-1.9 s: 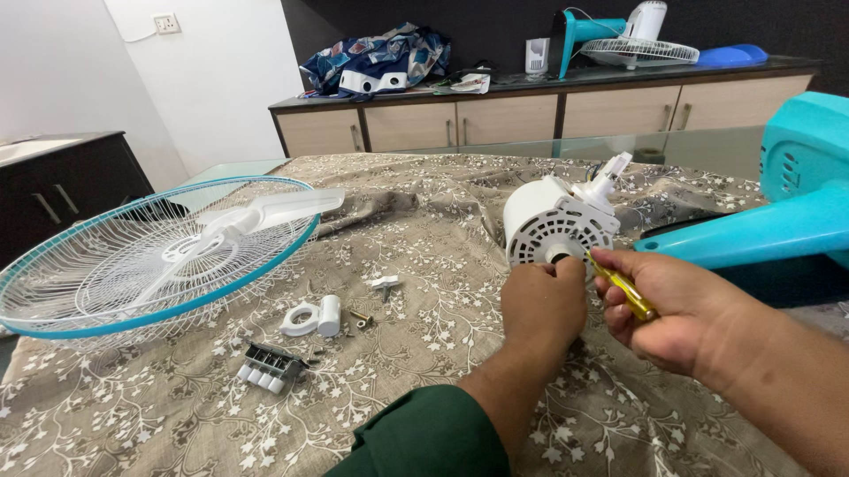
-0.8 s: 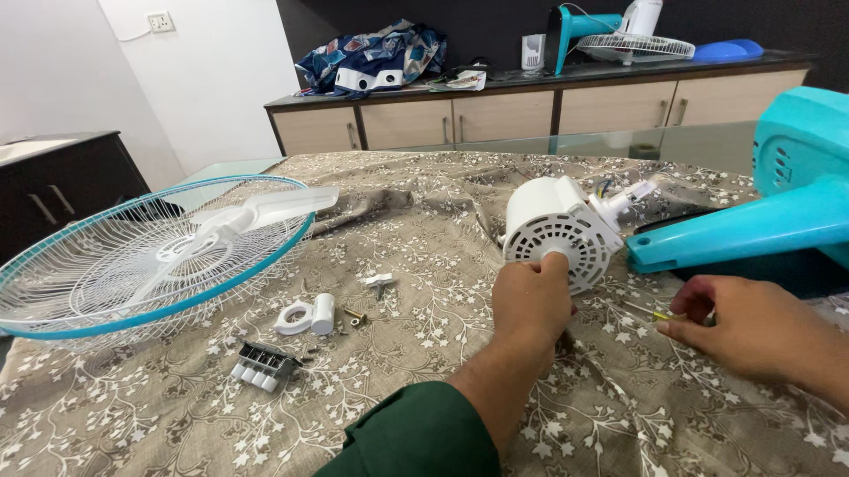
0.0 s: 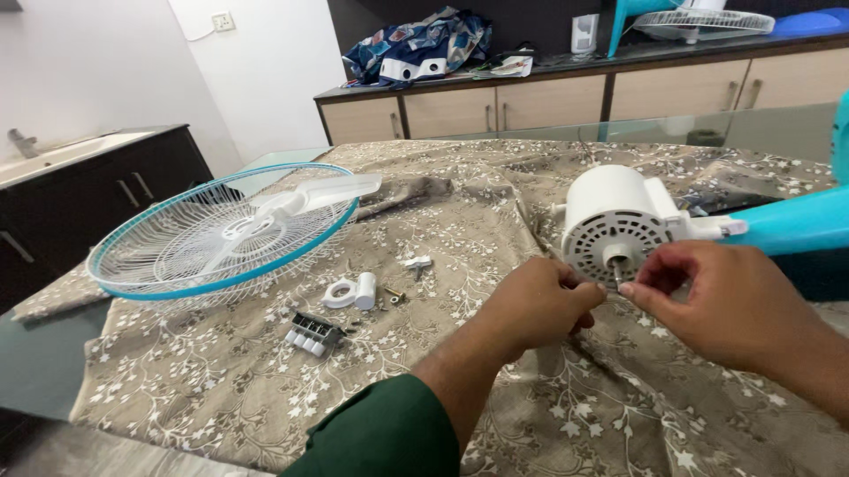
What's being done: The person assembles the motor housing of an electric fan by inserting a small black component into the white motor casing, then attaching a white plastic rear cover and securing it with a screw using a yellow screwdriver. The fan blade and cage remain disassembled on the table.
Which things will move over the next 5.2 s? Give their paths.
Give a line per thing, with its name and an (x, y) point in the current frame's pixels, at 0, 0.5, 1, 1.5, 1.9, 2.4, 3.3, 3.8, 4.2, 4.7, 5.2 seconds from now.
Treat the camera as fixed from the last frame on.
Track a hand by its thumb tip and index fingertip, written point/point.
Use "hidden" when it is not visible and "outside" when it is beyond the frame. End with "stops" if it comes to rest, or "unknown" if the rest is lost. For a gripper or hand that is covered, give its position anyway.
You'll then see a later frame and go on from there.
yellow screwdriver: (701, 314) (693, 330) stops
small dark screw: hidden hidden hidden hidden hidden hidden hidden hidden (493, 296) (585, 282) hidden
left hand: (601, 291)/(589, 310) (359, 314)/(350, 313) (358, 331)/(345, 325) (375, 318)/(381, 299) (376, 315)/(371, 309) (383, 296)/(373, 298) (359, 325)/(350, 312) (360, 311)/(353, 311) (484, 303)/(481, 295) (585, 296)/(566, 250) (616, 268)/(632, 267)
right hand: (624, 298)/(653, 299) (457, 369)/(478, 353) (453, 369)/(472, 360) (451, 367)/(473, 361) (451, 366)/(474, 357) (452, 365)/(473, 355) (468, 391)/(488, 375) (470, 392)/(489, 375) (515, 292)/(493, 314) (607, 273)/(595, 290) (629, 314)/(640, 317)

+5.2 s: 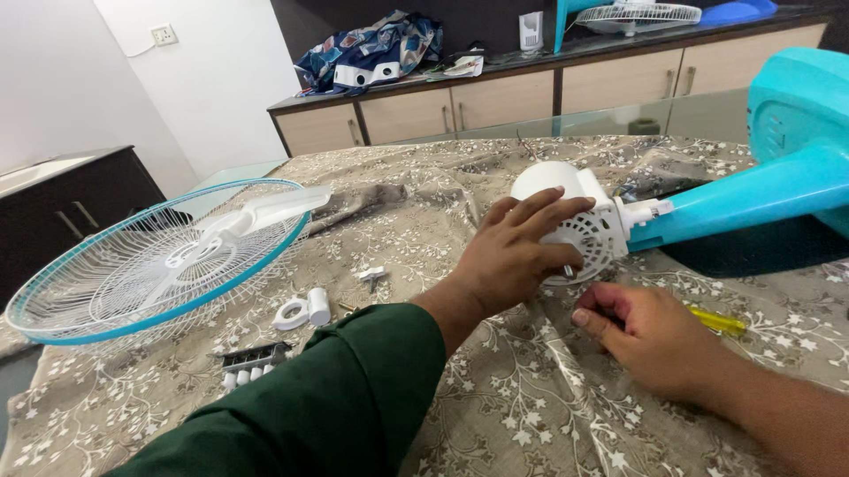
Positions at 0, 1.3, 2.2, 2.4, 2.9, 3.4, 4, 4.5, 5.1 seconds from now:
white fan motor housing: (568, 221) (526, 235) stops
small dark screw: hidden hidden hidden hidden hidden hidden (554, 169) (573, 159) hidden
left hand: (558, 272)/(573, 269) (524, 126)/(519, 149) (523, 126)/(522, 150) stops
right hand: (573, 317)/(586, 318) (650, 322)/(668, 291) (634, 246)/(649, 235) (579, 176)/(587, 156) (538, 173)/(544, 155) (555, 184)/(558, 175) (569, 176)/(568, 163) (586, 168)/(588, 156) (539, 357)/(539, 344)

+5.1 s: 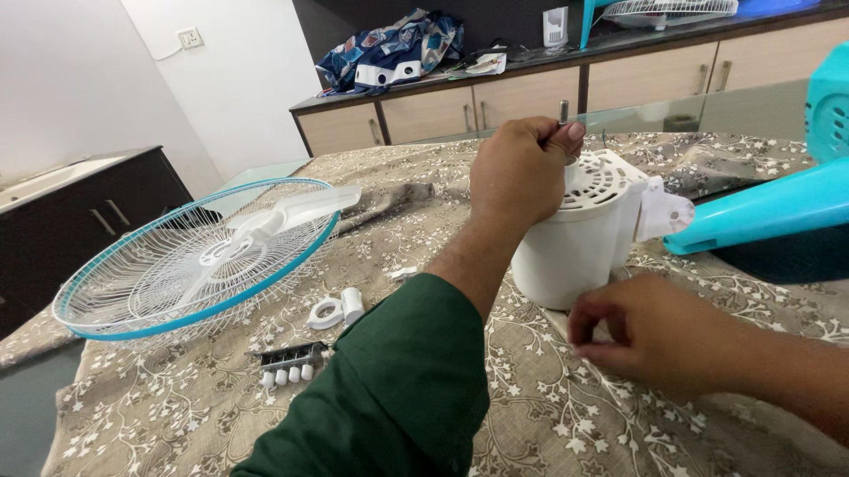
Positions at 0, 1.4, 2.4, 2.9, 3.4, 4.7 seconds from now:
small dark screw: hidden (610, 158) (603, 193) (594, 195) (589, 197) hidden
left hand: (582, 122)/(575, 150) (604, 135)/(593, 151) (605, 128)/(601, 145) (602, 126)/(604, 142) (605, 125)/(603, 138) (612, 126)/(607, 142)
right hand: (588, 361)/(586, 347) (621, 164)/(616, 155) (611, 201)/(607, 187) (599, 198)/(604, 187) (602, 197)/(602, 189) (613, 209)/(609, 201)

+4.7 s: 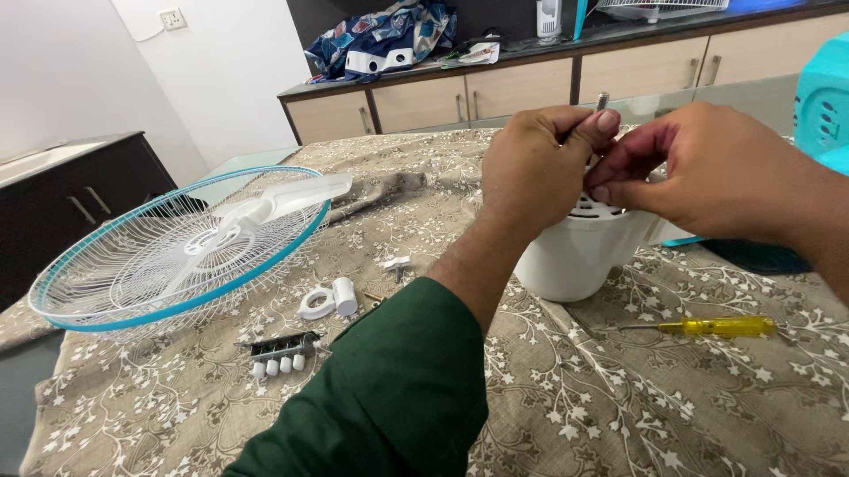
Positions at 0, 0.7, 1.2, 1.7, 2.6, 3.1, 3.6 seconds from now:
white fan motor housing: (582, 235) (578, 237) (579, 236) (580, 232) (577, 224) (566, 224) (576, 232)
left hand: (615, 114)/(608, 131) (611, 114)/(608, 128) (616, 106)/(613, 120) (608, 103)/(606, 120) (602, 122)/(591, 134) (592, 142)/(587, 153) (602, 125)/(596, 142)
right hand: (613, 200)/(608, 192) (604, 203)/(604, 193) (606, 202)/(616, 192) (595, 191)/(606, 181) (618, 161)/(627, 164) (611, 187)/(617, 181) (618, 181)/(616, 173)

